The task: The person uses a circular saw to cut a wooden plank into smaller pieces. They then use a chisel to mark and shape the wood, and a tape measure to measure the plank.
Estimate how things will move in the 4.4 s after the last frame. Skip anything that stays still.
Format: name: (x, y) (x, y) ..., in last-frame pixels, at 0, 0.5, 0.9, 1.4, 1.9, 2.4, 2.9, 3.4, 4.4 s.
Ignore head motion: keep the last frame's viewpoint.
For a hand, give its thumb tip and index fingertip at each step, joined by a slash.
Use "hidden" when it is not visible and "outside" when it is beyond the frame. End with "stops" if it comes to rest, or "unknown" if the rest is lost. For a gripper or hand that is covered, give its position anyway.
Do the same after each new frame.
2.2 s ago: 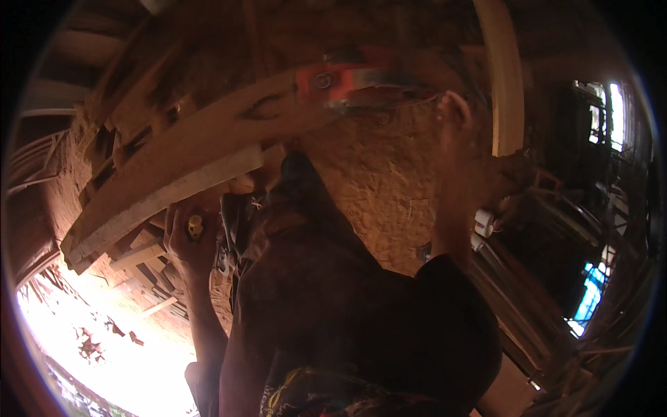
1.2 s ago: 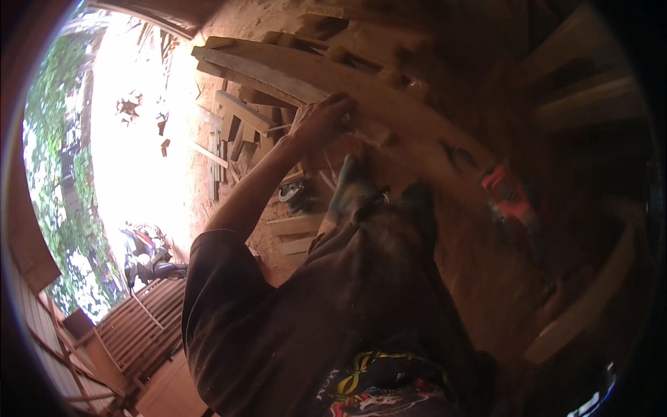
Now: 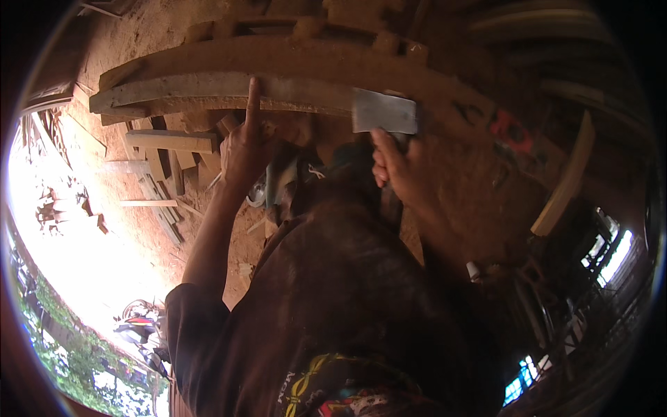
hatchet with steel head: (387, 133) (384, 113) (388, 109) (385, 115) (388, 114) (362, 114) (208, 94) (155, 94) (402, 201)
yellow-capped chisel: (261, 133) (262, 134) (260, 133) (261, 132) (276, 133) (194, 124) (154, 123) (145, 134) (214, 81)
long narrow grey wooden plank: (250, 88) (250, 88) (250, 88) (250, 88) (250, 88) (250, 88) (250, 88) (250, 88) (263, 80)
left hand: (278, 130)/(252, 82) (277, 135)/(249, 83) (278, 131)/(248, 81) (275, 135)/(248, 82) (283, 133)/(259, 80) (199, 119)/(168, 82) (159, 120)/(134, 90) (152, 124)/(130, 113) (220, 94)/(224, 68)
right hand: (378, 130)/(379, 145) (369, 105)/(374, 126) (373, 102)/(376, 118) (367, 102)/(369, 118) (376, 102)/(381, 111) (347, 100)/(355, 115) (191, 96)/(204, 100) (141, 101)/(151, 99) (383, 196)/(394, 196)

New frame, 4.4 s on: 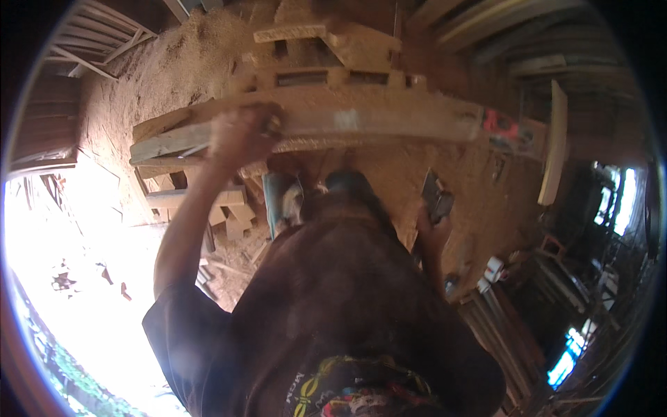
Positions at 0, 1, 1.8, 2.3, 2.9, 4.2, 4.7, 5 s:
hatchet with steel head: (435, 205) (460, 171) (451, 177) (471, 181) (446, 125) (437, 125) stops
yellow-capped chisel: (269, 125) (302, 169) (267, 177) (307, 163) (275, 148) hidden hidden (376, 205)
black pliers: (467, 122) (467, 122) (467, 122) (467, 122) (467, 122) hidden (469, 126) (464, 155)
long narrow grey wooden plank: (307, 123) (300, 145) (292, 140) (307, 135) (316, 134) stops
left hand: (278, 137)/(276, 114) (307, 143)/(284, 157) (313, 155)/(285, 130) (346, 160)/(334, 131) (296, 147)/(288, 118) (336, 172)/(304, 137) (395, 177)/(379, 138) (377, 186)/(368, 161)
right hand: (419, 205)/(427, 203) (446, 179)/(442, 164) (432, 177)/(437, 174) (459, 161)/(465, 157) (436, 129)/(437, 125) (446, 127)/(449, 113) (459, 122)/(462, 114) (459, 141)/(446, 144)

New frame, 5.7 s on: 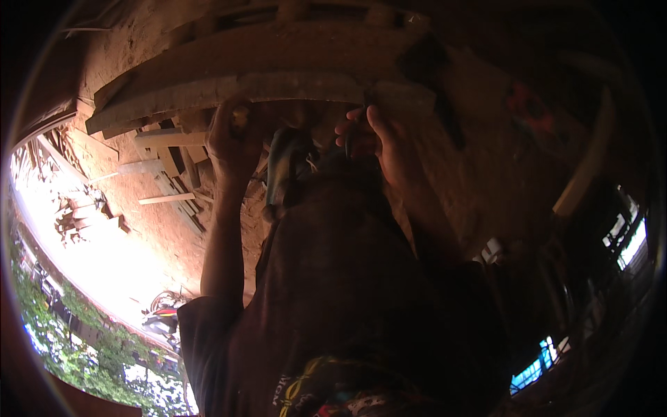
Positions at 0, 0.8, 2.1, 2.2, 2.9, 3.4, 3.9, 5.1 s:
hatchet with steel head: (431, 81) (431, 81) (431, 81) (431, 81) (431, 81) (431, 81) (431, 81) (383, 123)
yellow-capped chisel: (239, 120) (233, 103) (236, 104) (235, 105) (235, 100) (226, 118) (331, 159) hidden
black pliers: (361, 123) (366, 118) (360, 122) (359, 122) (369, 148) (496, 76) (469, 99) hidden
long narrow grey wooden plank: (266, 87) (269, 88) (269, 92) (268, 93) (269, 83) (239, 71) stops
left hand: (258, 111)/(248, 96) (256, 91)/(243, 75) (265, 107)/(255, 77) (264, 106)/(255, 77) (265, 98)/(256, 73) (250, 107)/(226, 83) (365, 140)/(364, 92) (198, 127)/(160, 102)
right hand: (375, 105)/(349, 117) (372, 103)/(351, 123) (383, 100)/(336, 112) (381, 101)/(335, 115) (377, 117)/(365, 140) (491, 65)/(488, 61) (446, 97)/(462, 76) (378, 106)/(378, 121)

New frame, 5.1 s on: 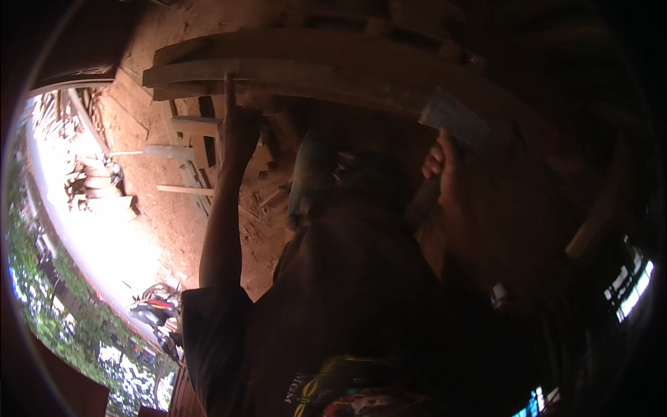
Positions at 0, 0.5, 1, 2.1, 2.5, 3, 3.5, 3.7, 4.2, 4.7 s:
hatchet with steel head: (447, 141) (422, 118) (377, 108) (399, 109) (471, 197) (486, 200) (496, 200) (501, 200) (567, 252) (499, 175)
yellow-capped chisel: hidden (246, 160) (248, 162) (263, 151) (401, 147) (419, 126) (422, 124) (418, 117) (418, 108) (418, 104)
left hand: (256, 113)/(226, 76) (260, 159)/(237, 131) (264, 164)/(247, 136) (282, 157)/(274, 130) (431, 184)/(450, 170) (450, 146)/(453, 127) (448, 138)/(455, 123) (451, 129)/(455, 115) (454, 119)/(450, 103) (454, 114)/(450, 98)
right hand: (440, 127)/(436, 141) (409, 102)/(410, 119) (365, 99)/(374, 99) (388, 110)/(390, 106) (443, 184)/(448, 187) (464, 184)/(462, 193) (470, 185)/(468, 203) (480, 186)/(474, 201) (618, 257)/(609, 253) (510, 174)/(519, 182)

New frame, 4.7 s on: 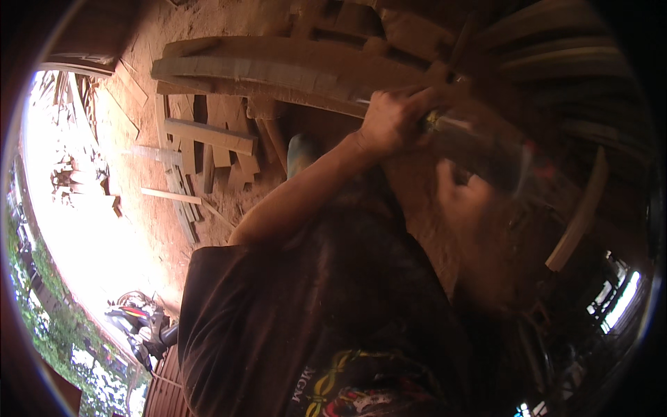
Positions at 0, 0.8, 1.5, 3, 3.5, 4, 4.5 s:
hatchet with steel head: (482, 167) (544, 233) (468, 151) (472, 152) (615, 135) (534, 56) hidden
yellow-capped chisel: (409, 114) (408, 119) (359, 147) (286, 75) (300, 69) (308, 69) (302, 72)
left hand: (439, 123)/(437, 109) (425, 128)/(426, 111) (388, 171)/(396, 155) (311, 44)/(306, 70) (335, 46)/(326, 69) (336, 48)/(328, 66) (329, 52)/(320, 69)
right hand: (491, 170)/(499, 179) (485, 171)/(492, 170) (440, 143)/(446, 156) (448, 140)/(452, 147) (473, 48)/(482, 55) (348, 16)/(410, 13) (283, 46)/(327, 25)

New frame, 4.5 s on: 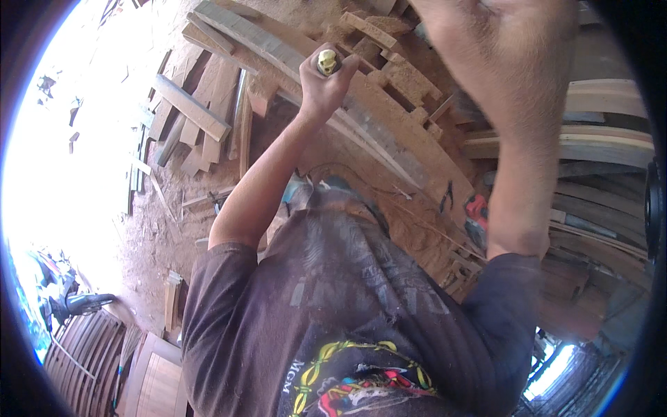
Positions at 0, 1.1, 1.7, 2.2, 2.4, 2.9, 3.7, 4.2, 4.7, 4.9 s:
hatchet with steel head: hidden (412, 141) (425, 143) (417, 153) stops
yellow-capped chisel: (328, 64) (277, 78) (328, 114) (287, 107) (311, 113) (276, 108) (343, 161) (302, 97) (288, 69) (288, 70)
black pliers: (446, 197) (446, 197) (446, 197) (446, 197) (446, 197) (441, 200) (360, 195) (324, 157) (324, 135) (323, 136)
left hand: (358, 58)/(344, 68) (265, 52)/(274, 67) (349, 109)/(320, 107) (308, 100)/(296, 101) (327, 109)/(309, 104) (299, 106)/(288, 110) (361, 177)/(362, 170) (322, 109)/(316, 103) (305, 73)/(301, 65) (305, 75)/(300, 68)
right hand: (381, 11)/(404, 20) (384, 149)/(397, 157) (407, 145)/(415, 160) (417, 163)/(428, 158) (438, 192)/(451, 189) (436, 197)/(440, 198) (351, 188)/(348, 182) (340, 142)/(309, 149) (343, 126)/(313, 131) (342, 127)/(316, 132)

